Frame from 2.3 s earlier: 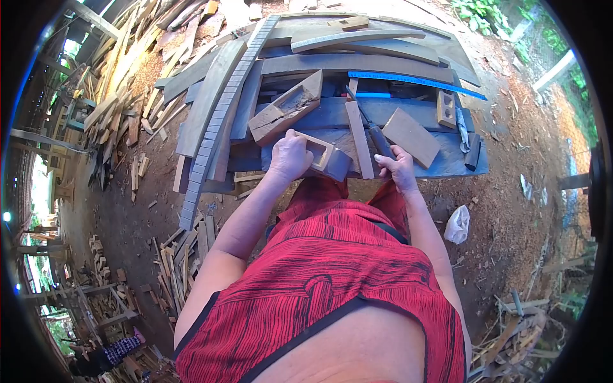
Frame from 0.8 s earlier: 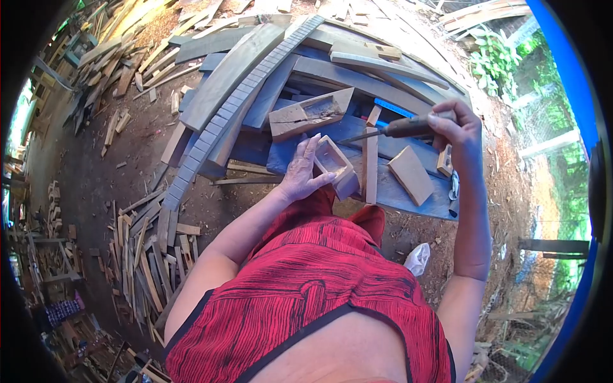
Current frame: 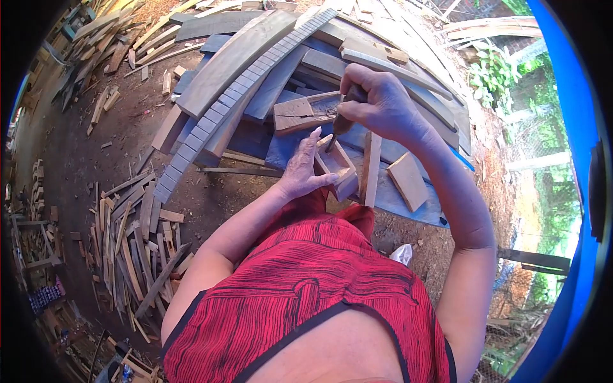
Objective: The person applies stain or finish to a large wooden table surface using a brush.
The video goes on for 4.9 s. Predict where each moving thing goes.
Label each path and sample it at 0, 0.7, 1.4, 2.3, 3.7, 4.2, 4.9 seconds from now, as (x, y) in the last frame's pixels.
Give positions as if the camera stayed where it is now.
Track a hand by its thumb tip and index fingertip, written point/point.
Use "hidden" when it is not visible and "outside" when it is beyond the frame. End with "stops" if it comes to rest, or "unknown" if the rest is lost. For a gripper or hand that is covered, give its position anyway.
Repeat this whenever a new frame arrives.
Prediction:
dark-handled chisel: (346, 115) (353, 108) (359, 109) (362, 110) (297, 89) (377, 175) (385, 181)
narrow wooden stick: (371, 169) (371, 169) (410, 128) (501, 52) (432, 177) (432, 188) (432, 188)
left hand: (336, 178)/(318, 128) (364, 128)/(364, 114) (369, 134)/(363, 121) (367, 137)/(368, 123) (334, 97)/(326, 93) (365, 193)/(371, 182) (329, 180)/(344, 147)
right hand: (347, 109)/(353, 96) (370, 181)/(390, 175) (408, 160)/(412, 151) (453, 106)/(461, 75) (427, 197)/(435, 195) (385, 209)/(386, 189) (389, 199)/(403, 191)

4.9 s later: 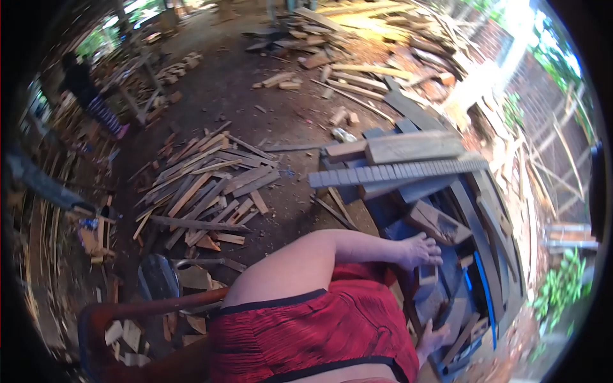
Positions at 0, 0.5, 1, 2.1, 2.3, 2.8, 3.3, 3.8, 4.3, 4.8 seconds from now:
left hand: (413, 275)/(439, 261) (418, 253)/(441, 224) (427, 178)/(434, 151) unknown
right hand: (432, 321)/(444, 323) (425, 312)/(443, 312) (423, 308)/(443, 308) (466, 250)/(480, 246) (468, 245)/(480, 241) (470, 241)/(475, 238) (468, 252)/(473, 252) (396, 152)/(417, 144) (377, 134)/(411, 148) (385, 142)/(416, 155)

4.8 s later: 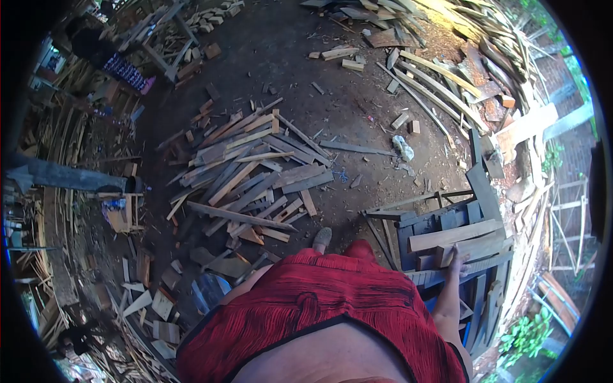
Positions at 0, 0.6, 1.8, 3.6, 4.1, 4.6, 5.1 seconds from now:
left hand: (299, 254)/(298, 255) (289, 176)/(288, 185) (290, 56)/(286, 60) outside outside outside outside
right hand: (455, 245)/(470, 256) (454, 247)/(470, 254) (420, 105)/(422, 112) outside outside outside outside

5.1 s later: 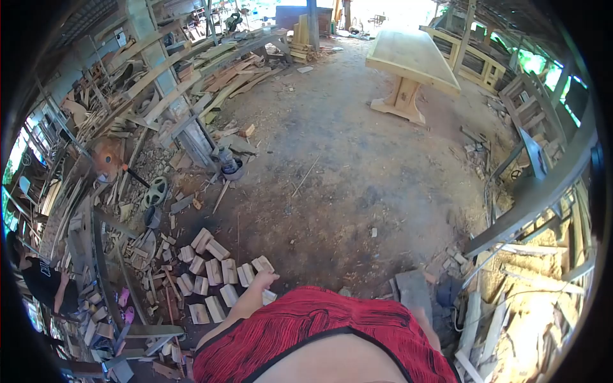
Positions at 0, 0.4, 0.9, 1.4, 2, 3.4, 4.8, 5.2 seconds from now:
left hand: (279, 278)/(273, 273) (265, 197)/(257, 196) (272, 114)/(260, 109) (274, 107)/(266, 108) (276, 56)/(268, 56) (285, 35)/(280, 36) (281, 27)/(278, 26) (278, 26)/(277, 27)
right hand: (406, 318)/(407, 316) (387, 149)/(391, 150) (374, 141)/(378, 144) (353, 93)/(356, 96) (330, 46)/(333, 45) (323, 37)/(325, 37) (307, 33)/(309, 34) (297, 24)/(298, 25)

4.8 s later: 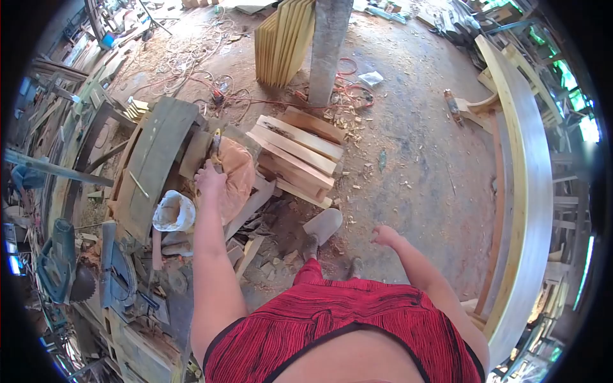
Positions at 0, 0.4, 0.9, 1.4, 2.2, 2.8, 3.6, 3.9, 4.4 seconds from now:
yellow-handled paintbrush: (216, 150) (212, 147) (207, 156) (208, 146) (355, 198) (420, 250) (508, 298) (537, 294) (541, 294)
white plastic-lined container of finish: (174, 213) (174, 213) (174, 213) (174, 213) (174, 212) (355, 219) (504, 283) (519, 270) (526, 287)
left hand: (224, 176)/(208, 162) (209, 176)/(206, 174) (207, 171)/(201, 171) (202, 156)/(205, 152) (168, 218)/(171, 222) (350, 236)/(348, 211) (514, 289)/(511, 269) (529, 269)/(525, 257) (535, 284)/(532, 275)
right hand: (371, 242)/(374, 233) (322, 185)/(323, 180) (285, 203)/(287, 196) (272, 168)/(276, 157) (368, 185)/(363, 188) (407, 253)/(414, 249) (506, 296)/(503, 296) (537, 291)/(534, 291) (541, 295)/(537, 295)

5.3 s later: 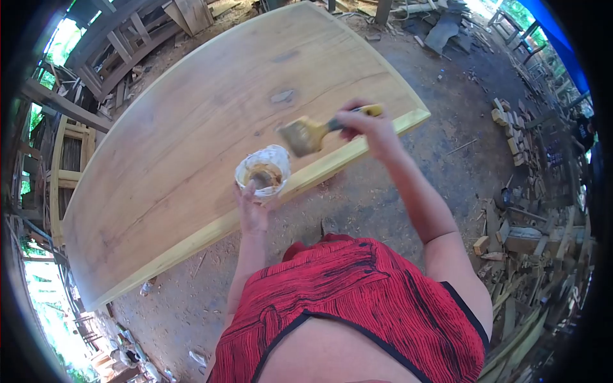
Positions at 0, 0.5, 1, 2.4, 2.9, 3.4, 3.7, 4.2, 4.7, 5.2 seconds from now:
yellow-handled paintbrush: (326, 127) (369, 124) (413, 94) (277, 96) (321, 66) (365, 64) (270, 133) (352, 125) (329, 147) (215, 230)
white plastic-lined container of finish: (262, 173) (241, 152) (218, 173) (205, 190) (202, 193) (204, 192) (203, 198) (202, 206) (178, 232) hidden
left hand: (249, 184)/(248, 171) (225, 166)/(230, 159) (200, 188)/(206, 182) (191, 206)/(197, 204) (189, 212)/(197, 205) (190, 207)/(198, 203) (188, 215)/(197, 209) (188, 222)/(195, 215) (169, 244)/(178, 235) unknown
right hand: (342, 113)/(340, 114) (377, 111)/(377, 111) (408, 92)/(410, 90) (269, 104)/(271, 100) (326, 55)/(326, 55) (362, 60)/(365, 59) (276, 147)/(269, 144) (363, 115)/(362, 112) (329, 148)/(331, 146) (216, 227)/(218, 224)

